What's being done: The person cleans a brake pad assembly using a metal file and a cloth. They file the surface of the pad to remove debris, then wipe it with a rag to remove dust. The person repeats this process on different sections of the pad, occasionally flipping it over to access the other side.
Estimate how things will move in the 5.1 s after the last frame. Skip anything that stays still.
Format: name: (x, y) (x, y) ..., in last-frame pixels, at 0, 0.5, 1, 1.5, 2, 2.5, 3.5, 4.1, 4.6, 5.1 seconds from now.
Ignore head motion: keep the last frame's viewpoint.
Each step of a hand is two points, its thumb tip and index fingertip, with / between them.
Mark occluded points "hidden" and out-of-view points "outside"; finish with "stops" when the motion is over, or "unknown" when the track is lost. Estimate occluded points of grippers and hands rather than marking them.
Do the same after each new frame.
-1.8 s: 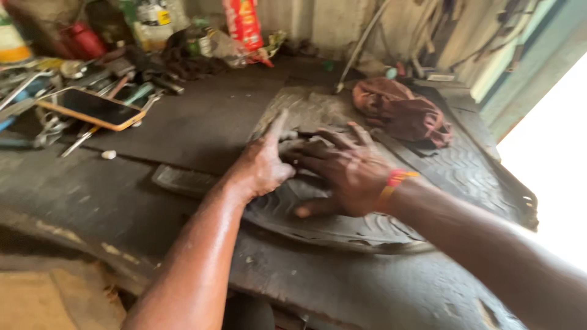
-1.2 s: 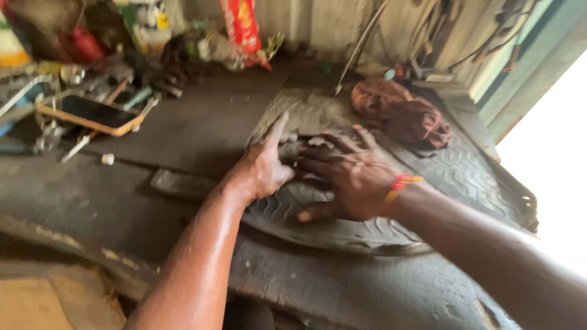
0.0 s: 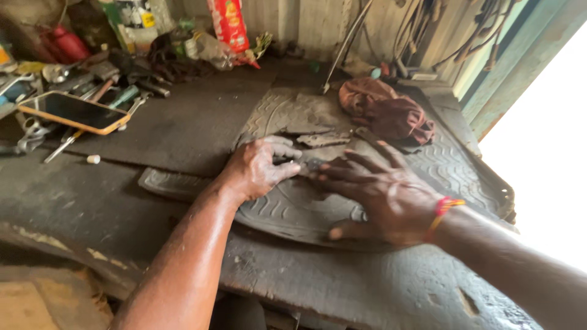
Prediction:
grey brake pad: (307, 166) (321, 169) (312, 160) (324, 153) (327, 181) (325, 178) (326, 181) (319, 179) (318, 176) (329, 176)
brown sandpaper piece: hidden (360, 155) (379, 156) (400, 157) (381, 171) (339, 167) (334, 161) (323, 163) (323, 162) (338, 158)
left hand: (297, 171)/(296, 156) (320, 182)/(307, 155) (313, 177)/(308, 143) (317, 160)/(313, 144) (328, 179)/(317, 144) (330, 193)/(315, 150) (329, 197)/(316, 155) (328, 204)/(314, 150) (324, 200)/(319, 154) (325, 198)/(315, 150)
right hand: (331, 234)/(314, 172) (369, 171)/(361, 146) (416, 127)/(412, 124) (400, 146)/(399, 128) (379, 155)/(380, 145) (340, 154)/(340, 154) (336, 147)/(337, 148) (337, 180)/(324, 168) (326, 220)/(315, 166) (328, 225)/(330, 164)

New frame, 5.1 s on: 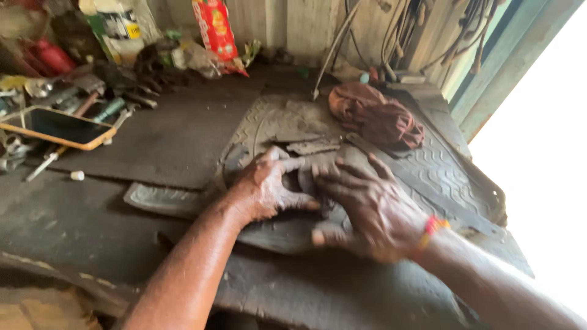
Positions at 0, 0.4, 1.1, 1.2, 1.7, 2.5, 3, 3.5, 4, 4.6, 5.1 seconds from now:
reddish cloth rag: (377, 116) (377, 116) (377, 116) (377, 116) (377, 116) (377, 116) (341, 107) (394, 102) (301, 180) (346, 134) (343, 140)
grey brake pad: (316, 188) (313, 183) (343, 195) (343, 195) (350, 213) (227, 143) (239, 123) hidden hidden hidden hidden
brown sandpaper piece: (323, 172) (317, 189) (364, 163) (392, 140) (389, 130) (305, 124) (265, 121) stops
long flat metal file blade: (424, 186) (424, 186) (424, 186) (424, 186) (424, 186) (397, 153) (284, 133) stops
left hand: (313, 211)/(302, 162) (310, 216)/(301, 162) (306, 190)/(302, 159) (299, 177)/(297, 152) (367, 240)/(363, 188) (210, 94)/(213, 109) (253, 107)/(246, 102) (285, 144)/(282, 128) (288, 143)/(282, 136) (289, 153)/(279, 138) (287, 151)/(276, 144)
right hand: (315, 241)/(316, 177) (324, 218)/(322, 200) (379, 161)/(379, 151) (398, 149)/(404, 145) (393, 155)/(389, 146) (403, 159)/(405, 159) (318, 113)/(316, 84) (396, 86)/(395, 75) (277, 222)/(253, 193) (338, 157)/(330, 141) (334, 170)/(329, 146)

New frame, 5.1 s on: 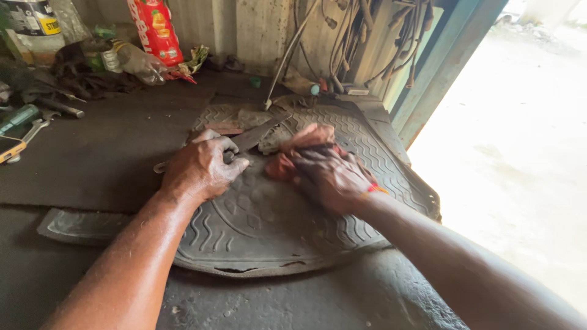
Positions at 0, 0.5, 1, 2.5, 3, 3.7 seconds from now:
reddish cloth rag: (305, 149) (413, 167) (251, 195) (355, 164) (269, 212) (272, 231)
grey brake pad: hidden hidden (175, 151) (207, 176) stops
left hand: (246, 162)/(234, 154) (238, 154)/(227, 141) (148, 95)/(167, 83) (225, 133)/(237, 129) (226, 134)/(242, 133) (223, 133)/(236, 127)
right hand: (298, 181)/(291, 156) (390, 165)/(393, 153) (225, 241)/(205, 202) (345, 195)/(326, 176) (261, 287)/(236, 249) (371, 175)/(379, 157)

